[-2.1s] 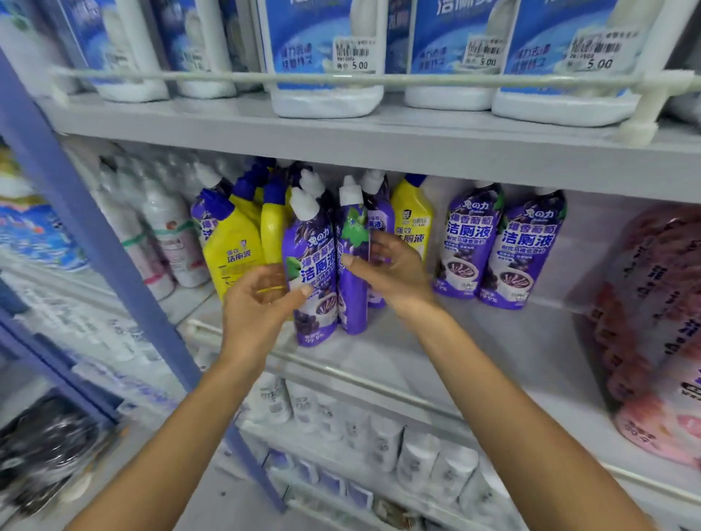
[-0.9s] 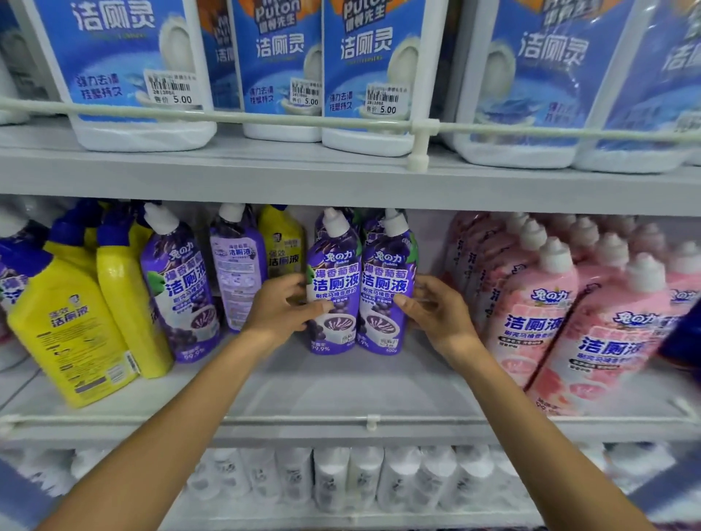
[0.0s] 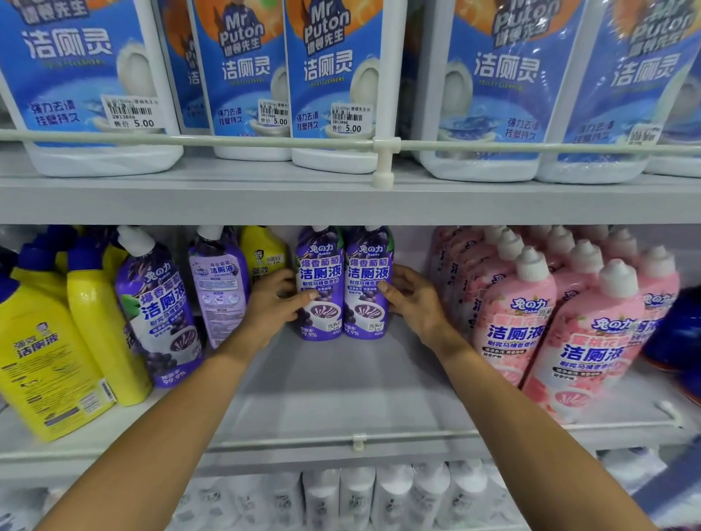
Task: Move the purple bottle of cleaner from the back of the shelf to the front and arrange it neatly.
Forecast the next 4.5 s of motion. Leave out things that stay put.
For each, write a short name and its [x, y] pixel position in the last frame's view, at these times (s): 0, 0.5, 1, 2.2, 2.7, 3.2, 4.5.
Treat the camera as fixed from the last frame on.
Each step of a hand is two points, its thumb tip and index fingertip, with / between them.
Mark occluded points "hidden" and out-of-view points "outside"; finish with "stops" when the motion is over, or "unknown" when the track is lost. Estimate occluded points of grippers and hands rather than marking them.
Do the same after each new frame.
purple cleaner bottle: [320, 285] [311, 263] [311, 263] [311, 263] [311, 263] [311, 263] hidden
purple cleaner bottle: [368, 285] [359, 267] [359, 267] [359, 267] [359, 267] [359, 267] hidden
purple cleaner bottle: [158, 310] [158, 310] [158, 310] [237, 324] [239, 323] [250, 323] [317, 296]
purple cleaner bottle: [219, 287] [219, 287] [219, 287] [281, 314] [283, 322] [294, 325] [371, 296]
left hand: [317, 294]/[309, 283] [288, 312]/[281, 299] [132, 342]/[118, 318] [246, 291]/[239, 267] [243, 324]/[235, 301] [245, 328]/[244, 302] [317, 315]/[307, 300]
right hand: [382, 286]/[386, 273] [397, 311]/[394, 305] [249, 288]/[259, 268] [306, 299]/[328, 270] [299, 286]/[323, 264] [294, 284]/[315, 259] [363, 315]/[389, 299]

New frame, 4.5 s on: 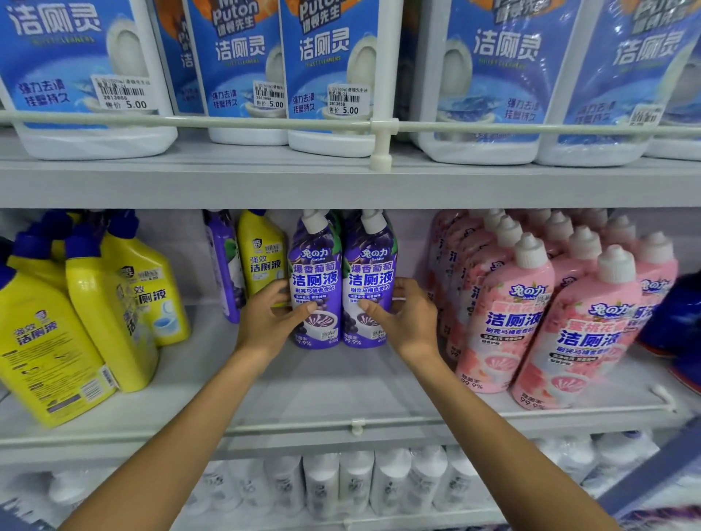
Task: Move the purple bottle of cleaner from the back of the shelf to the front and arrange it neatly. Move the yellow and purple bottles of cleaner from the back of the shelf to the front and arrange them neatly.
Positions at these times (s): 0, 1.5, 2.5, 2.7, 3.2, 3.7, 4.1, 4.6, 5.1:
purple cleaner bottle: [315, 285] [264, 277] stops
purple cleaner bottle: [369, 285] [355, 276] stops
purple cleaner bottle: outside outside outside outside outside [89, 341] [223, 321] [296, 313] [297, 318]
purple cleaner bottle: [226, 266] [226, 266] [221, 264] [224, 263] [231, 290] [249, 310] [317, 301] [356, 319] [377, 321]
yellow cleaner bottle with blue cap: [42, 345] [41, 343] [131, 305] stops
yellow cleaner bottle with blue cap: [107, 317] [102, 317] [175, 291] stops
left hand: [315, 304]/[306, 288] [37, 352]/[8, 322] outside [2, 296]/outside outside [103, 326]/[77, 294] [233, 305]/[217, 279] [292, 302]/[288, 269] [292, 306]/[288, 274]
right hand: [361, 304]/[387, 287] [86, 292]/[99, 270] [203, 230]/[227, 229] [206, 231]/[226, 223] [227, 266]/[236, 238] [236, 307]/[257, 278] [315, 303]/[325, 277] [367, 253]/[363, 221] [364, 274]/[379, 240]

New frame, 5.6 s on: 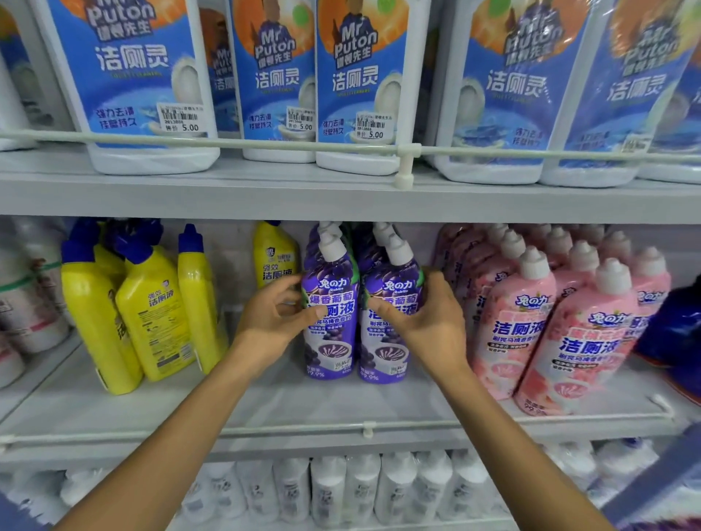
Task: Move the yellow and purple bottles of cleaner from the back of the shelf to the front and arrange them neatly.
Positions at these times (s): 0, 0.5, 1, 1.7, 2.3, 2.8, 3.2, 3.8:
purple cleaner bottle: [330, 312] [333, 303] [337, 310] [314, 299] stops
yellow cleaner bottle with blue cap: [153, 310] [153, 310] [153, 310] [153, 310] [142, 314] [73, 324] stops
yellow cleaner bottle with blue cap: [202, 303] [202, 303] [202, 303] [202, 303] [174, 310] [113, 313] [118, 318] [118, 318]
yellow cleaner bottle with blue cap: [100, 317] [100, 317] [100, 317] [100, 317] [95, 320] [13, 336] [4, 336] [19, 336]
left hand: [329, 307]/[315, 283] [329, 312]/[321, 291] [315, 332]/[304, 301] [74, 339]/[61, 311] [111, 337]/[99, 309] [42, 348]/[22, 322] [16, 297]/outside [19, 289]/[9, 271]
right hand: [372, 301]/[408, 281] [379, 317]/[398, 298] [396, 331]/[409, 310] [203, 318]/[236, 282] [146, 311]/[184, 274] [81, 314]/[119, 276] [169, 258]/[183, 244] [152, 244]/[160, 255]

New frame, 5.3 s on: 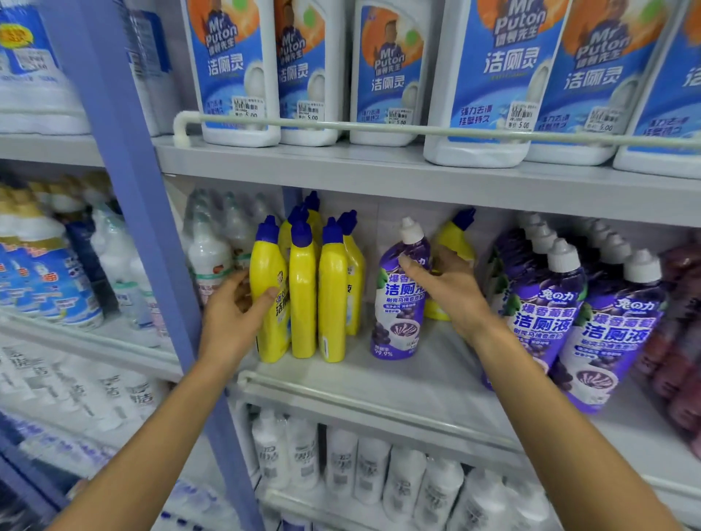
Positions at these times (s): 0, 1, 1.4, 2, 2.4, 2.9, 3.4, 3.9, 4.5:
purple cleaner bottle: [400, 293] [498, 349] [568, 357] [548, 351] stops
left hand: [277, 290]/[268, 274] [489, 380]/[479, 350] [548, 388]/[544, 362] [532, 364]/[519, 331] [519, 283]/[521, 277] [514, 267]/[518, 270] [520, 261]/[528, 258] [542, 222]/[531, 229] [536, 206]/[521, 219]
right hand: [402, 262]/[411, 255] [513, 324]/[522, 303] [581, 334]/[591, 303] [585, 309]/[592, 285] [664, 297]/[657, 287] [660, 284]/[653, 277] [628, 251]/[616, 252] [608, 227]/[605, 243] [613, 212]/[615, 219]

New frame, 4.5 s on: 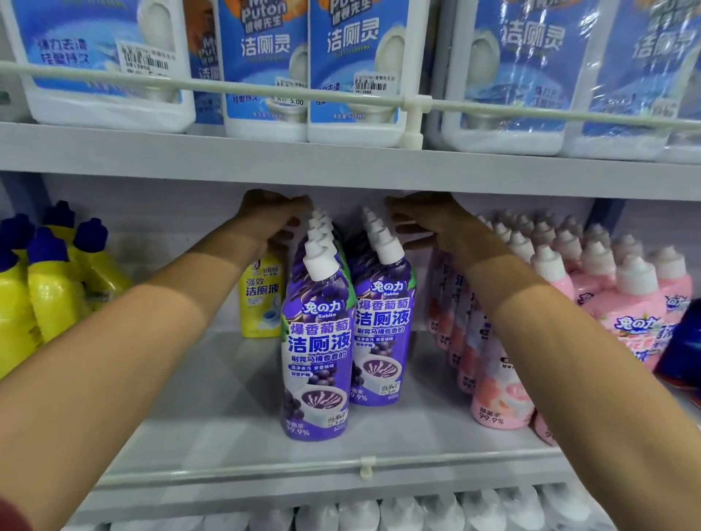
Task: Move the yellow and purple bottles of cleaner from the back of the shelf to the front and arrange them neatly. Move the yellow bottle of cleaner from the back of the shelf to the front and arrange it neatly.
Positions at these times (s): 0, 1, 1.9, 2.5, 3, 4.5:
yellow cleaner bottle with blue cap: [10, 337] [10, 337] [10, 337] [10, 337] outside [118, 310]
yellow cleaner bottle with blue cap: [55, 293] [55, 293] [55, 293] [55, 293] [26, 334] [156, 320]
left hand: [315, 200]/[307, 215] [285, 278]/[286, 274] [273, 369]/[262, 326] [22, 443]/[41, 383] outside [148, 337]/[152, 316]
right hand: [381, 202]/[388, 209] [404, 255]/[403, 253] [428, 320]/[432, 297] [234, 406]/[239, 370] [27, 341]/[81, 306] [158, 316]/[193, 284]

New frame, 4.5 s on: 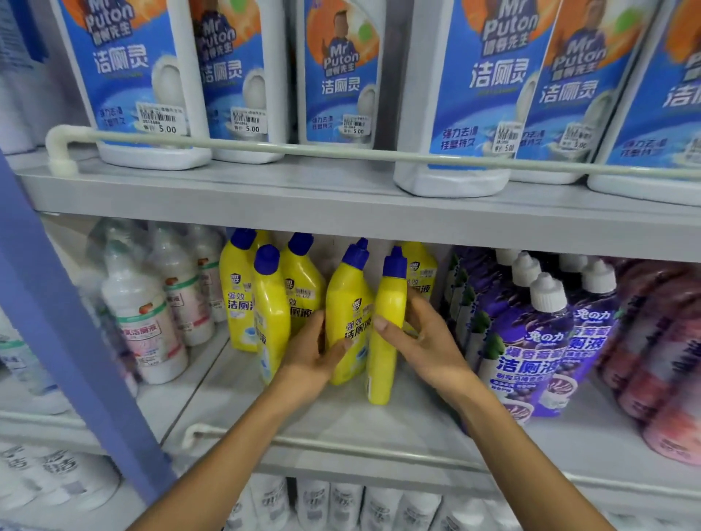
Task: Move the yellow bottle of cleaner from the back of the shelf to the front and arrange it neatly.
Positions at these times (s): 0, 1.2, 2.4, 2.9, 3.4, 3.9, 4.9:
yellow cleaner bottle with blue cap: [349, 317] [337, 293] [346, 283] [353, 284] stops
yellow cleaner bottle with blue cap: [386, 331] [383, 296] [386, 292] [386, 296] [382, 297] [378, 302] [374, 294]
yellow cleaner bottle with blue cap: [271, 317] [271, 317] [271, 317] [260, 291] [268, 313] [323, 308] [328, 295]
left hand: [355, 336]/[343, 313] [332, 310]/[318, 284] [344, 295]/[327, 287] [281, 304]/[274, 296] [306, 315]/[262, 299] [343, 328]/[305, 301] [336, 314]/[312, 295]
right hand: [373, 322]/[387, 291] [372, 305]/[407, 287] [387, 299]/[406, 292] [390, 306]/[404, 296] [388, 307]/[400, 297] [392, 315]/[395, 301] [417, 255]/[429, 246]

